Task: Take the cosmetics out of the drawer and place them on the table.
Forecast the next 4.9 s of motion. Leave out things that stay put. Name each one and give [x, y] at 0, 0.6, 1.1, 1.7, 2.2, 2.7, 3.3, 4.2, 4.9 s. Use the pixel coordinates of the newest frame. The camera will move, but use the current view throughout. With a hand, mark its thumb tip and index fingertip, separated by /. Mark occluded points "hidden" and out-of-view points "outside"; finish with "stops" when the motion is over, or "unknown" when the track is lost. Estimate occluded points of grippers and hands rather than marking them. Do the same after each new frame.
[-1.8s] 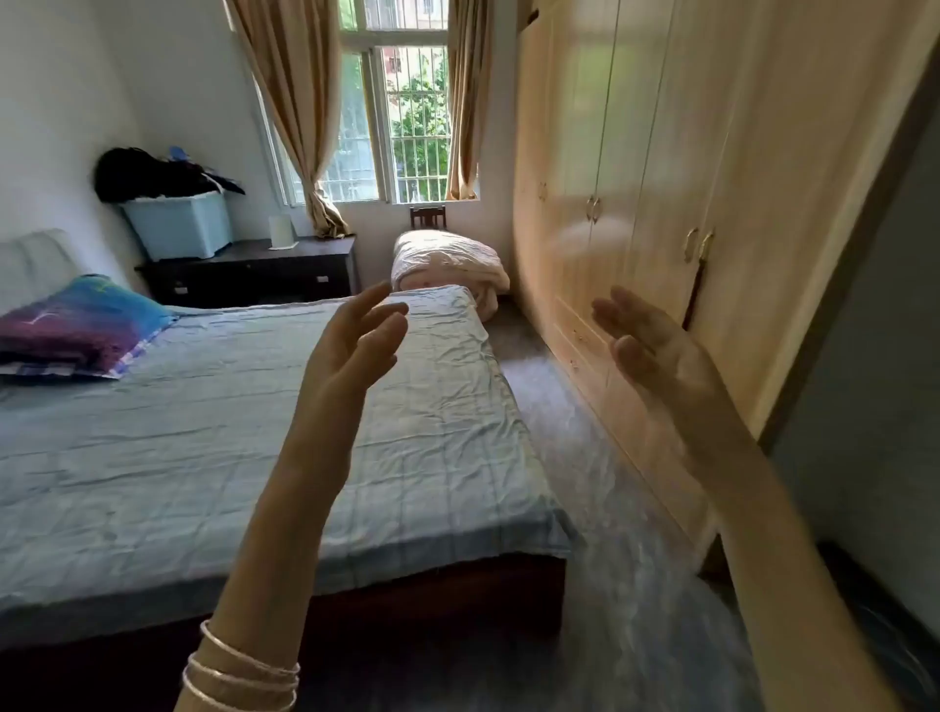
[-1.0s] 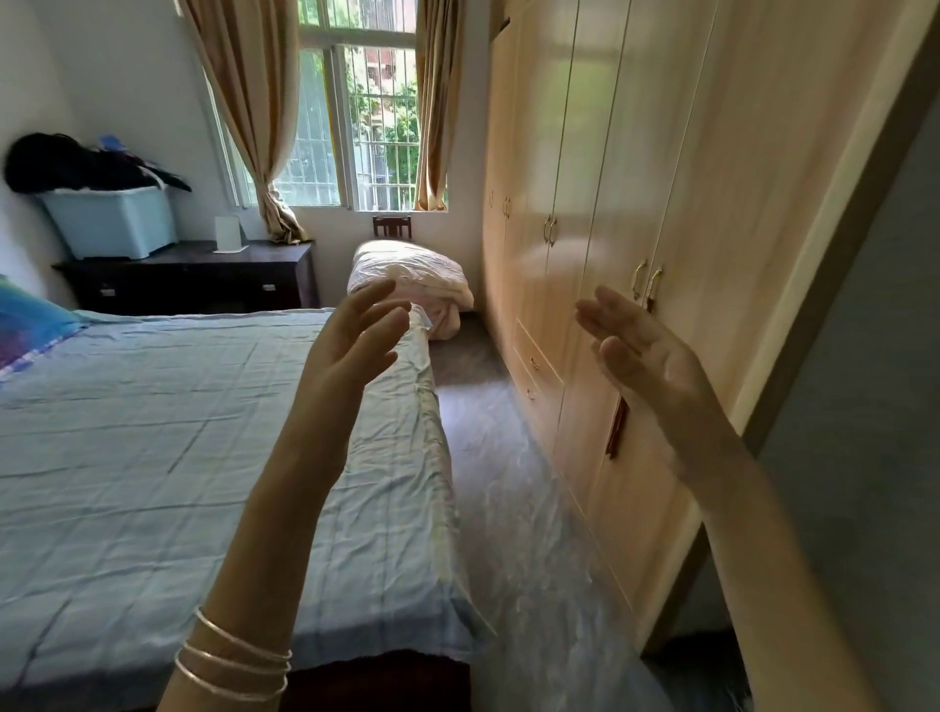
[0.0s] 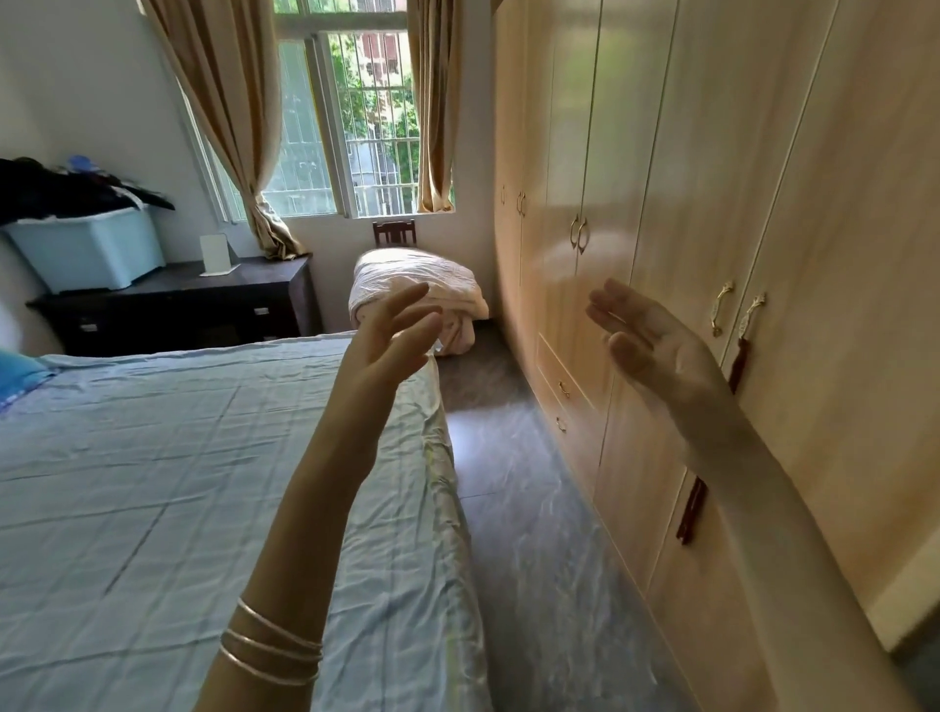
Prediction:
left hand: [437, 316]/[437, 279] [544, 258]/[532, 239] [498, 230]/[491, 215] [467, 209]/[458, 199] [483, 192]/[472, 186] [469, 188]/[458, 186] [441, 183]/[431, 183] [421, 184]/[412, 183] [376, 183]/[367, 183]
right hand: [619, 349]/[596, 281] [644, 238]/[615, 220] [571, 220]/[554, 205] [516, 200]/[505, 193] [519, 184]/[508, 179] [496, 187]/[491, 179] [463, 181]/[458, 176] [440, 178]/[430, 176] [391, 177]/[379, 176]

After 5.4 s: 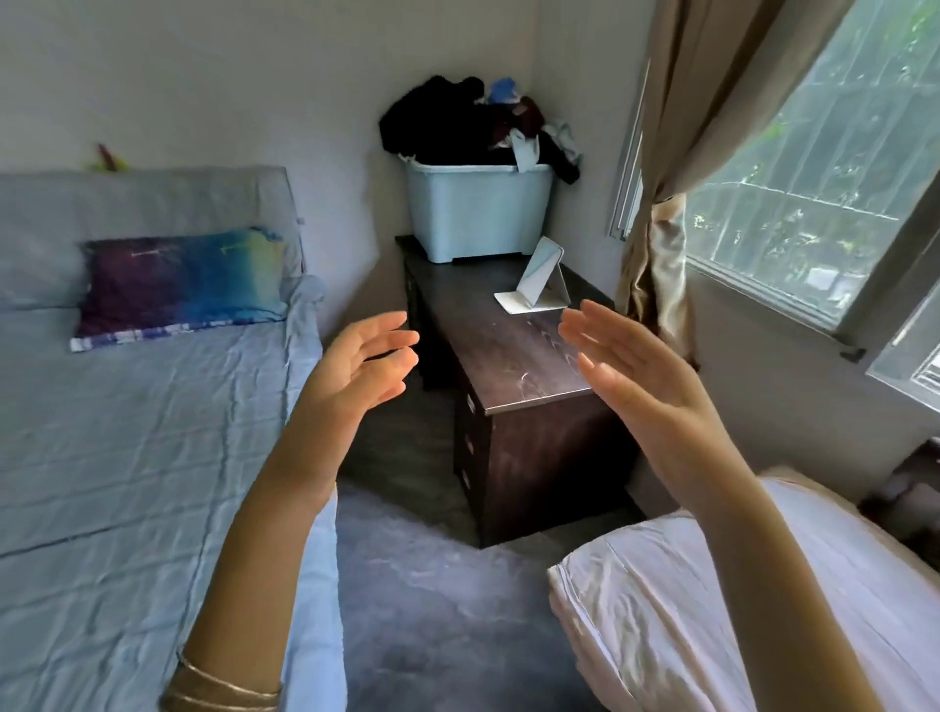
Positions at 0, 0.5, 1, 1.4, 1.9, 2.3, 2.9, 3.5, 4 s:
left hand: [408, 360]/[419, 317] [345, 305]/[343, 284] [288, 237]/[294, 226] [313, 216]/[311, 207] [318, 187]/[318, 180] [300, 169]/[301, 163] [323, 171]/[323, 166] [333, 172]/[335, 170] [328, 178]/[333, 180]
right hand: [583, 378]/[573, 309] [468, 284]/[458, 256] [364, 227]/[369, 211] [367, 201]/[370, 194] [360, 175]/[360, 172] [331, 160]/[337, 160] [346, 160]/[350, 161] [353, 163]/[357, 168] [343, 167]/[353, 175]

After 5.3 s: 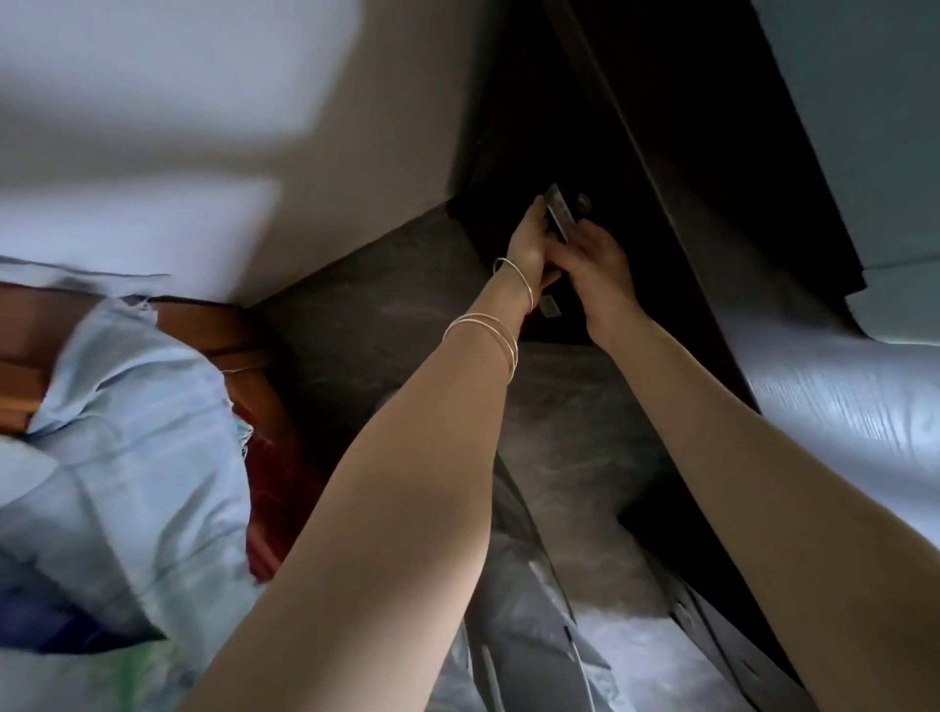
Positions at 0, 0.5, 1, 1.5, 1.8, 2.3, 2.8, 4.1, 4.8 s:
dark wooden drawer: [560, 214] [562, 211] [559, 214] [506, 260] [470, 275] [463, 281] stops
small jar with silver lid: hidden hidden hidden [526, 271] [526, 271] [522, 273] [519, 274] outside outside
left hand: [545, 209]/[578, 229] [557, 213]/[575, 223] [525, 211]/[551, 232] [396, 284]/[427, 294] [343, 313]/[372, 323] [390, 251]/[377, 225] [522, 267]/[504, 249] outside outside
right hand: [540, 242]/[566, 219] [559, 238]/[557, 223] [535, 258]/[529, 232] [386, 315]/[396, 275] [334, 346]/[340, 307] [456, 286]/[470, 252] [507, 289]/[515, 267] outside outside

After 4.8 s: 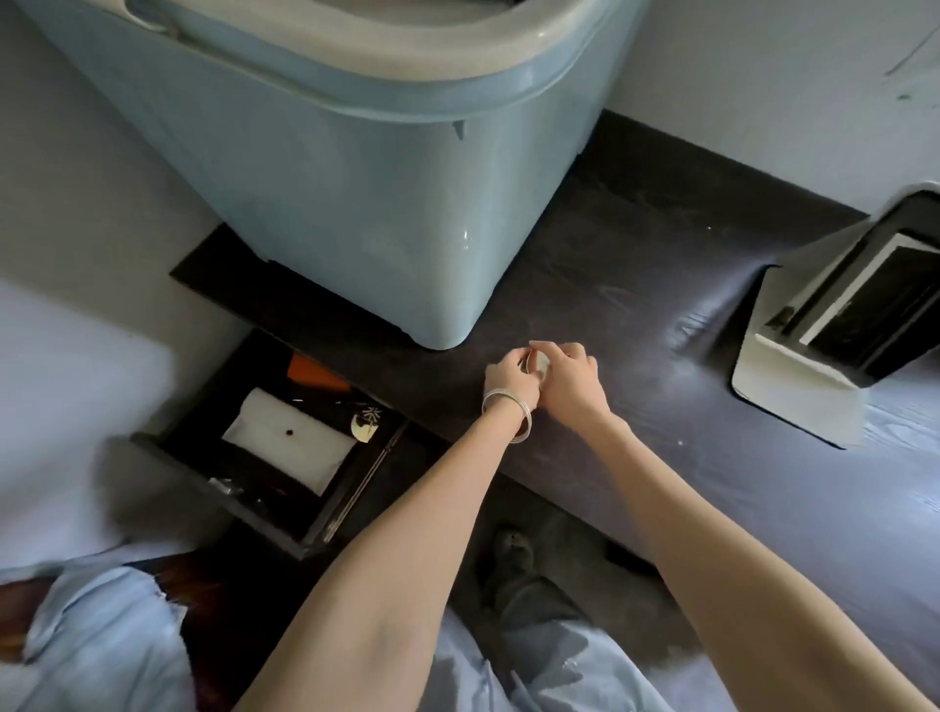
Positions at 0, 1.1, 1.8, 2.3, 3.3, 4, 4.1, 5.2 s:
small jar with silver lid: [538, 363] [550, 328] stops
round gold compact: [366, 423] [366, 423] [354, 426] [364, 432] [373, 366] [546, 334] [546, 328] [558, 299]
left hand: [539, 364]/[532, 352] [416, 369]/[423, 358] [311, 441]/[322, 436] [322, 445]/[326, 438] [338, 355]/[349, 353] [535, 336]/[530, 324] [538, 329]/[532, 318] [547, 295]/[527, 292]
right hand: [536, 379]/[534, 337] [446, 374]/[447, 329] [333, 451]/[341, 408] [363, 446]/[348, 412] [318, 406]/[359, 330] [524, 360]/[559, 307] [528, 347]/[563, 298] [545, 322]/[585, 272]

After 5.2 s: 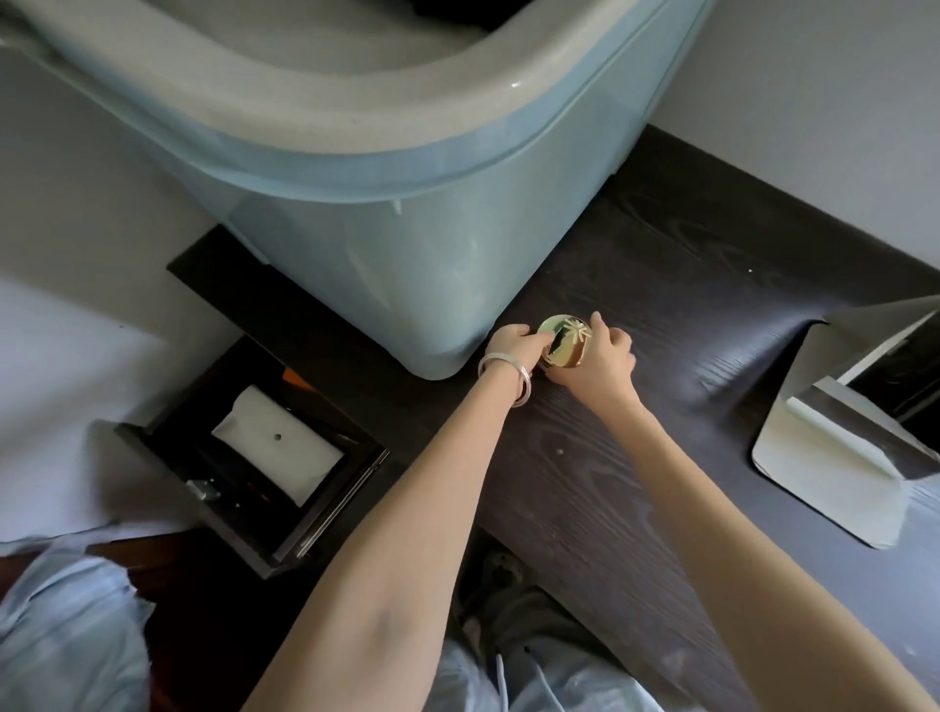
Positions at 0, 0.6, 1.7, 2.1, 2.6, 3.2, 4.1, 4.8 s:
orange box: [297, 379] [297, 379] [321, 363] [297, 402] [219, 447] [401, 450] [543, 408] [542, 405]
left hand: [551, 336]/[532, 328] [270, 448]/[270, 430] [301, 378]/[293, 373] [266, 405]/[257, 395] [158, 457]/[167, 407] [338, 453]/[357, 391] [494, 397]/[489, 361] [393, 423]/[391, 397]
right hand: [545, 367]/[598, 314] [275, 480]/[289, 415] [306, 396]/[321, 379] [277, 419]/[325, 404] [211, 447]/[287, 414] [389, 457]/[471, 431] [537, 423]/[605, 391] [398, 451]/[433, 395]

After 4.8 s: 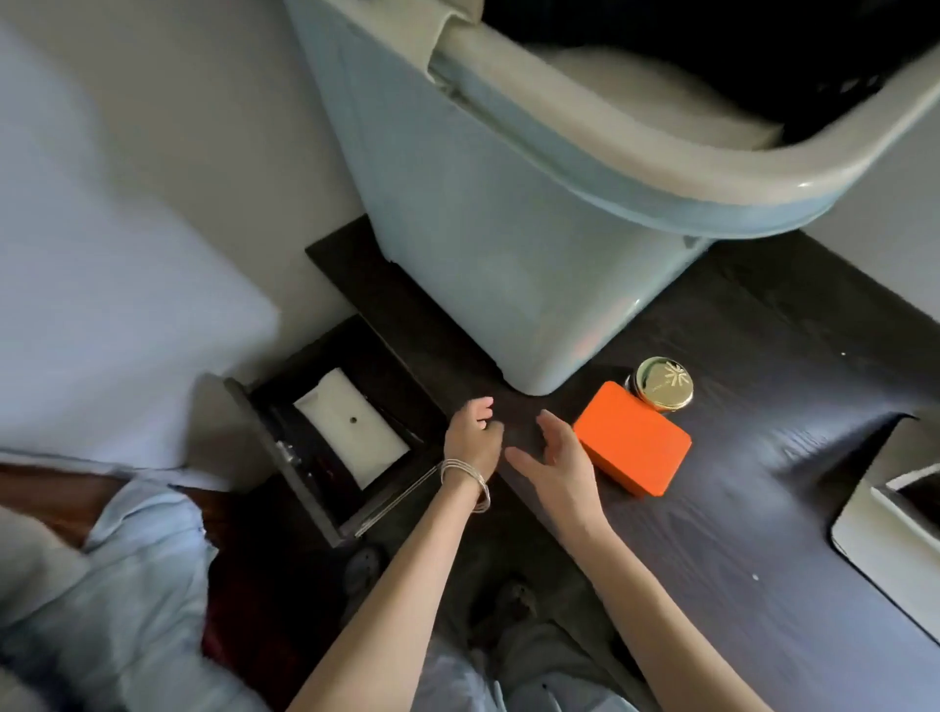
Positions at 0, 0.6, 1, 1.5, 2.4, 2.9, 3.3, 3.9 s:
thin black makeup brush: hidden hidden hidden [378, 413] [376, 411] [556, 470] [658, 466] [709, 434]
left hand: [494, 426]/[490, 403] [333, 454]/[327, 447] [354, 439]/[355, 433] [379, 443]/[383, 434] [374, 400]/[372, 388] [550, 451]/[549, 449] [657, 450]/[665, 461] [707, 480]/[692, 470]
right hand: [506, 452]/[539, 407] [332, 450]/[361, 417] [384, 430]/[390, 420] [409, 435]/[421, 418] [412, 453]/[406, 450] [590, 523]/[591, 516] [685, 531]/[689, 525] [697, 491]/[690, 486]

